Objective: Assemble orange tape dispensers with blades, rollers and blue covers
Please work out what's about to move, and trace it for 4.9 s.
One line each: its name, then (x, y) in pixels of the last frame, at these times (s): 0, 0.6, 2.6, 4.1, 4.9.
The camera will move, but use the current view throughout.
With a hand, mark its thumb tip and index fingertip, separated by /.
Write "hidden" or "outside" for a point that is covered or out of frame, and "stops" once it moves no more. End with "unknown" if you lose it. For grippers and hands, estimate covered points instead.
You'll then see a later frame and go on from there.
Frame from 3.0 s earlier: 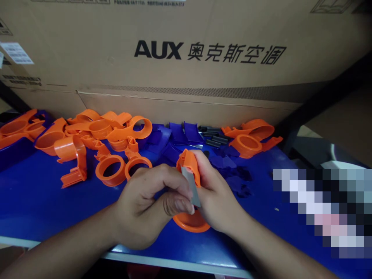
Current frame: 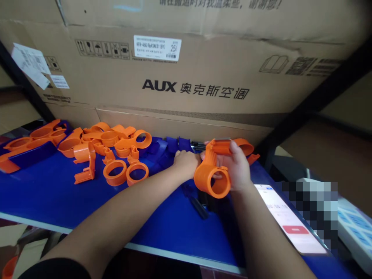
orange tape dispenser frame: (212, 172) (191, 191) hidden (222, 163) (201, 167)
black roller: hidden (164, 154) (174, 170) (227, 144) (213, 146)
left hand: (203, 164)/(198, 160) (167, 160)/(165, 143) (167, 173)/(175, 163) (187, 171)/(189, 169) (178, 143)/(180, 132)
right hand: (233, 136)/(204, 140) (194, 150)/(176, 161) unknown

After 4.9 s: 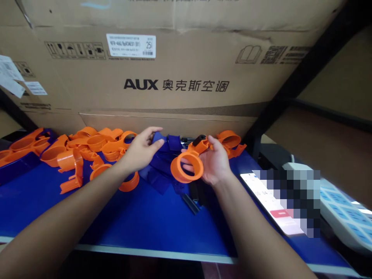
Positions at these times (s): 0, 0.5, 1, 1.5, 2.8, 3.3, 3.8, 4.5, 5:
orange tape dispenser frame: (189, 163) (164, 182) (153, 191) (153, 193) (148, 198) (149, 199) (150, 202) (151, 206) (156, 204)
black roller: (199, 140) (175, 152) (166, 159) (166, 160) hidden hidden hidden (164, 166) (168, 169)
small blue end cap: (158, 139) (149, 157) (150, 162) (156, 163) (162, 169) (161, 165) (162, 167) (170, 173) (176, 172)
left hand: (164, 140)/(165, 130) (154, 153)/(144, 156) (150, 162)/(145, 159) (155, 163)/(149, 163) (163, 168)/(152, 170) (163, 167)/(158, 162) (166, 168)/(163, 162) (171, 181)/(163, 164) (168, 187)/(162, 158)
right hand: (207, 136)/(189, 142) (180, 148)/(168, 151) (170, 156)/(166, 157) (169, 157)/(164, 158) (164, 162)/(161, 163) (166, 160)/(161, 163) unknown

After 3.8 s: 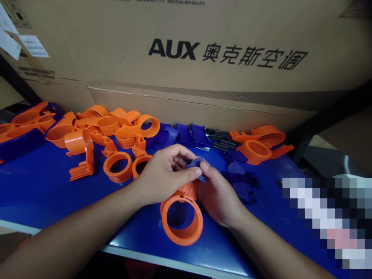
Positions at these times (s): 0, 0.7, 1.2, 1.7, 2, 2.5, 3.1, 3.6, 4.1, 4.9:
orange tape dispenser frame: (183, 213) (193, 225) (211, 234) (205, 235) (203, 235) (211, 198) (225, 172) (212, 168) (208, 169) (202, 154)
black roller: hidden (206, 168) (224, 179) (219, 178) (218, 177) (233, 151) (255, 141) hidden hidden hidden
small blue end cap: (197, 167) (218, 181) (247, 190) (240, 187) (238, 189) (247, 163) (262, 147) (240, 147) (237, 146) hidden
left hand: (203, 170)/(197, 161) (218, 192)/(205, 166) (217, 201)/(216, 162) (216, 202)/(217, 164) (217, 202)/(217, 161) (169, 133)/(167, 123) (180, 177)/(173, 171) (152, 138)/(146, 129) (153, 176)/(147, 159) (167, 160)/(165, 158)

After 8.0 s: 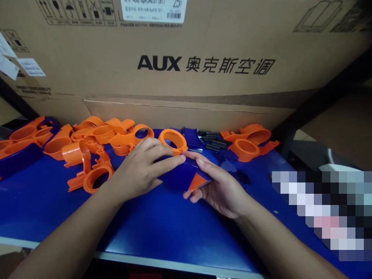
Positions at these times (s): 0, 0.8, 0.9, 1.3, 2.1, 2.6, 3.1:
orange tape dispenser frame: (178, 149) (190, 148) (196, 146) (191, 144) (183, 146) (182, 147) (178, 147)
serrated metal blade: hidden (206, 181) (210, 177) (206, 181) (201, 184) (201, 184) (200, 191)
curved blue cover: (177, 174) (181, 153) (186, 143) (184, 145) (181, 146) (178, 146) (178, 154)
left hand: (162, 165)/(184, 158) (173, 175)/(180, 142) (176, 171)/(171, 138) (191, 168)/(184, 167) (189, 165)/(177, 170) (189, 166)/(177, 172) (190, 172)/(177, 175)
right hand: (193, 157)/(181, 151) (201, 152)/(186, 150) (207, 147)/(191, 151) (204, 153)/(192, 145) (204, 157)/(190, 146) (204, 157)/(191, 145) (203, 167)/(191, 150)

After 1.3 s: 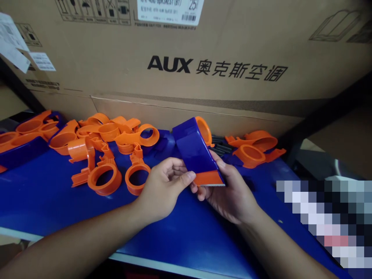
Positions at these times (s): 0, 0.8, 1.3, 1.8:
orange tape dispenser frame: (203, 147) (198, 149) (197, 150) (193, 150)
serrated metal blade: (212, 185) (207, 189) (208, 189) (206, 195)
curved blue cover: (192, 147) (188, 149) (186, 149) (184, 157)
left hand: (198, 171)/(190, 169) (196, 168)/(184, 172) (197, 169)/(183, 174) (197, 175)/(182, 178)
right hand: (212, 157)/(199, 148) (212, 161)/(197, 149) (212, 161)/(198, 148) (211, 171)/(197, 153)

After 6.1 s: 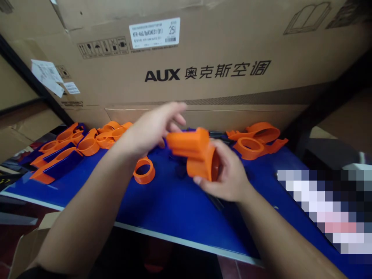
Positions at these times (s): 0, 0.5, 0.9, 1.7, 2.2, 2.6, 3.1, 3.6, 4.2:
orange tape dispenser frame: (196, 153) (258, 125) (257, 127) (233, 134) (202, 158) (196, 167) (200, 165) (199, 167) (192, 182)
serrated metal blade: hidden hidden hidden (190, 127) (167, 144) (172, 147) (171, 151) (170, 153) (168, 152)
left hand: (179, 118)/(179, 127) (206, 149)/(204, 152) (206, 151)/(206, 155) (183, 118)/(188, 121) (168, 141)/(168, 136) (172, 146)/(173, 140) (175, 149)/(177, 149) (176, 150)/(178, 145) (174, 150)/(177, 149)
right hand: (194, 173)/(199, 149) (237, 135)/(248, 126) (235, 139)/(251, 129) (224, 141)/(228, 133) (205, 156)/(193, 142) (202, 158)/(185, 155) (205, 154)/(190, 152) (201, 159)/(192, 155) (197, 174)/(183, 171)

